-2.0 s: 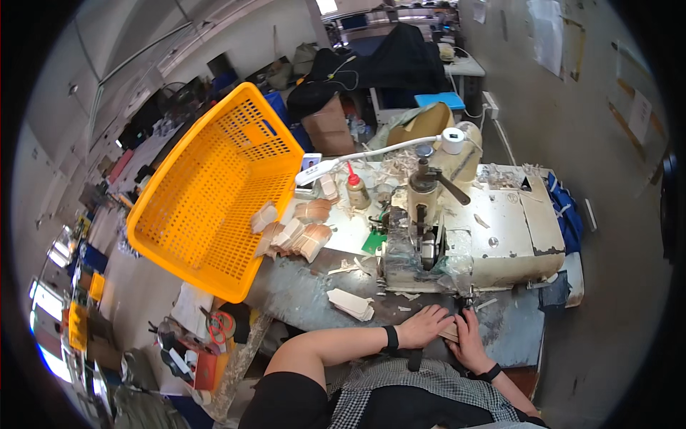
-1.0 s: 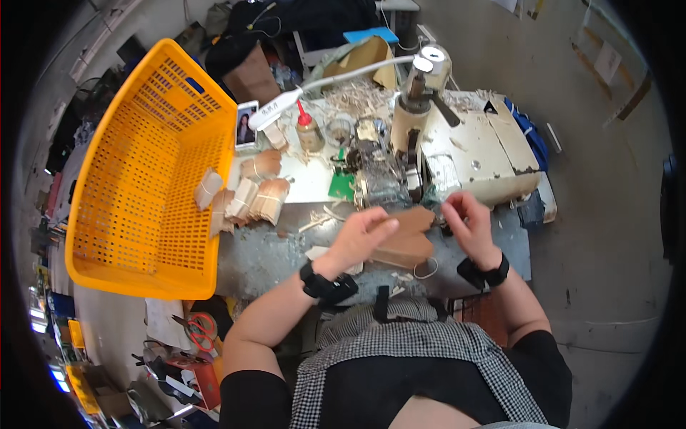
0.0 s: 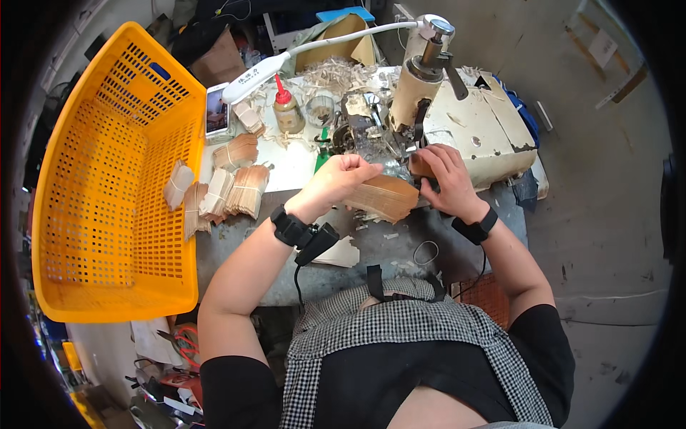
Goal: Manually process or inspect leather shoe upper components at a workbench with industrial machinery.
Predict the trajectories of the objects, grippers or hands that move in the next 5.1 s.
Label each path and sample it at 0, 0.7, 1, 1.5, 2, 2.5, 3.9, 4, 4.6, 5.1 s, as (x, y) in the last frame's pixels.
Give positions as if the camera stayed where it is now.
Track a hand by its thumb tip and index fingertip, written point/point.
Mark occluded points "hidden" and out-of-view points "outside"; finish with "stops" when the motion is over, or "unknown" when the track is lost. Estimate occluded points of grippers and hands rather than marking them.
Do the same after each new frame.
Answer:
bunch of brown leather pieces with pale backing: (421, 166) (438, 166) (426, 181) (425, 178) (425, 176) (427, 178) (423, 189) (423, 182) (434, 167) (433, 171)
right hand: (428, 179)/(422, 150) (437, 162)/(439, 154) (434, 176)/(428, 163) (434, 172)/(428, 157) (435, 172)/(429, 158) (435, 173)/(431, 158) (432, 182)/(429, 172) (434, 176)/(431, 165) (437, 168)/(438, 156) (438, 170)/(439, 160)

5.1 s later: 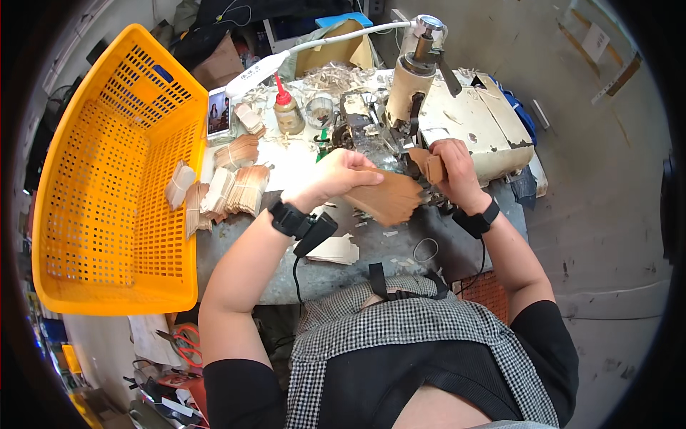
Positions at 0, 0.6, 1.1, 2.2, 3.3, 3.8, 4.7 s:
fanned stack of brown leather pieces: (385, 197) (376, 192) (385, 194) (401, 221) (350, 213) (361, 224) (347, 275)
bunch of brown leather pieces with pale backing: (432, 167) (433, 181) (426, 178) (431, 175) (396, 199) (467, 161) (497, 188)
left hand: (381, 175)/(374, 177) (373, 165)/(364, 173) (384, 168)/(373, 176) (402, 193)/(402, 198) (345, 189)/(356, 174) (359, 201)/(372, 188) (345, 248)/(354, 247)
right hand: (436, 166)/(437, 155) (433, 181)/(431, 165) (433, 175)/(426, 162) (421, 195)/(416, 177) (404, 194)/(396, 177) (458, 165)/(461, 152) (494, 178)/(493, 171)

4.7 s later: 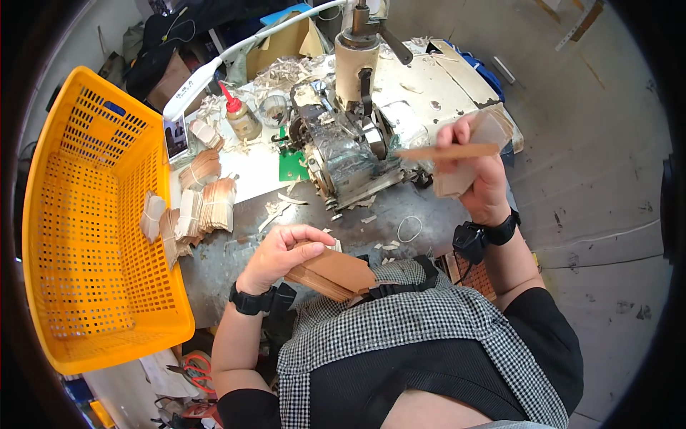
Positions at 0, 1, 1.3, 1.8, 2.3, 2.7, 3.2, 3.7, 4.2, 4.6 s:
fanned stack of brown leather pieces: (330, 273) (334, 272) (349, 260) (389, 258) stops
bunch of brown leather pieces with pale backing: (469, 153) (464, 157) (441, 168) (422, 185) (419, 183) (413, 183) stops
left hand: (322, 247)/(331, 243) (326, 247)/(333, 243) (343, 231)/(349, 229) (385, 215)/(391, 220) (387, 229)/(389, 226) (388, 226)/(389, 224) stops
right hand: (464, 143)/(461, 136) (462, 141)/(444, 139) (434, 155)/(418, 139) (409, 179)/(402, 157) (405, 178)/(399, 156) (399, 178)/(392, 157) (397, 184)/(383, 164) (396, 188)/(381, 170) stops

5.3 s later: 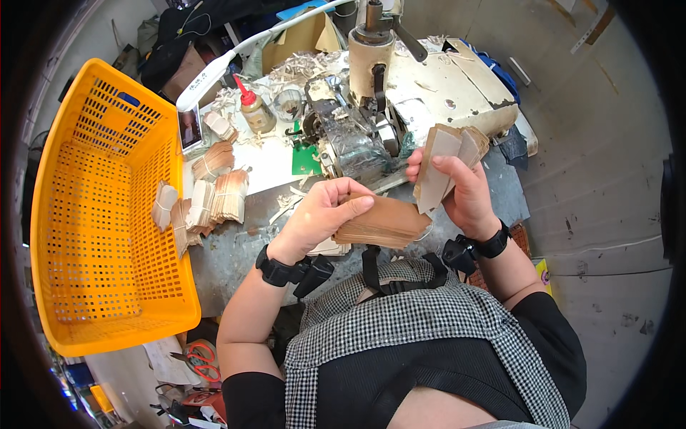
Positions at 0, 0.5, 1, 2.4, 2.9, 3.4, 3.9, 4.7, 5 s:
fanned stack of brown leather pieces: (379, 221) (364, 205) (365, 208) (372, 215) (373, 217) (373, 219) (370, 213) (354, 191) (346, 180)
bunch of brown leather pieces with pale backing: (448, 161) (476, 152) (466, 157) (446, 166) (442, 169) (440, 170) (452, 163) (468, 143) (445, 139)
left hand: (370, 198)/(374, 202) (349, 178)/(353, 192) (353, 181)/(356, 194) (363, 188)/(365, 201) (365, 190)/(366, 204) (365, 192)/(366, 205) (359, 185)/(362, 198) (342, 165)/(346, 176) (333, 155)/(331, 170)
right hand: (438, 157)/(423, 144) (450, 148)/(451, 134) (441, 154)/(440, 145) (420, 166)/(420, 167) (416, 170)/(416, 167) (413, 174)/(415, 166) (423, 165)/(426, 154) (436, 147)/(443, 134) (422, 142)/(431, 127)

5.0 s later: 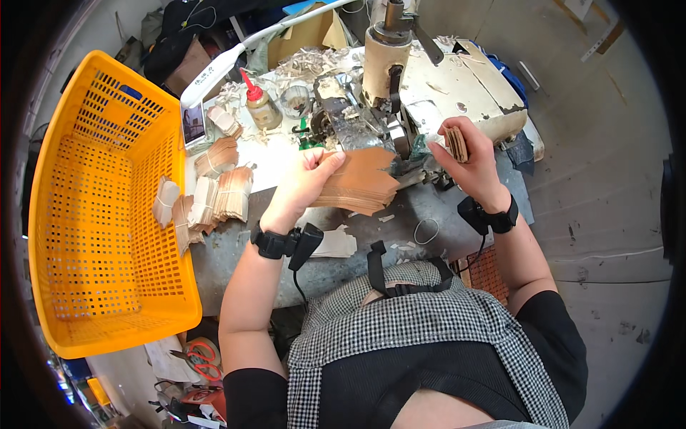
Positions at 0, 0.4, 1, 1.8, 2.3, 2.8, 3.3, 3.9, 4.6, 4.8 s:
fanned stack of brown leather pieces: (355, 181) (357, 168) (362, 179) (355, 175) (364, 177) (374, 175) (367, 175) stops
bunch of brown leather pieces with pale backing: (457, 144) (418, 138) (426, 134) (434, 130) stops
left hand: (342, 155)/(340, 170) (348, 143)/(344, 158) (357, 153)/(352, 162) (356, 151)/(347, 160) (363, 153)/(355, 161) (372, 154)/(358, 157) (366, 154)/(355, 159) stops
right hand: (434, 146)/(443, 131) (408, 155)/(412, 127) (411, 149)/(420, 120) (413, 146)/(423, 123) (415, 150)/(425, 128) stops

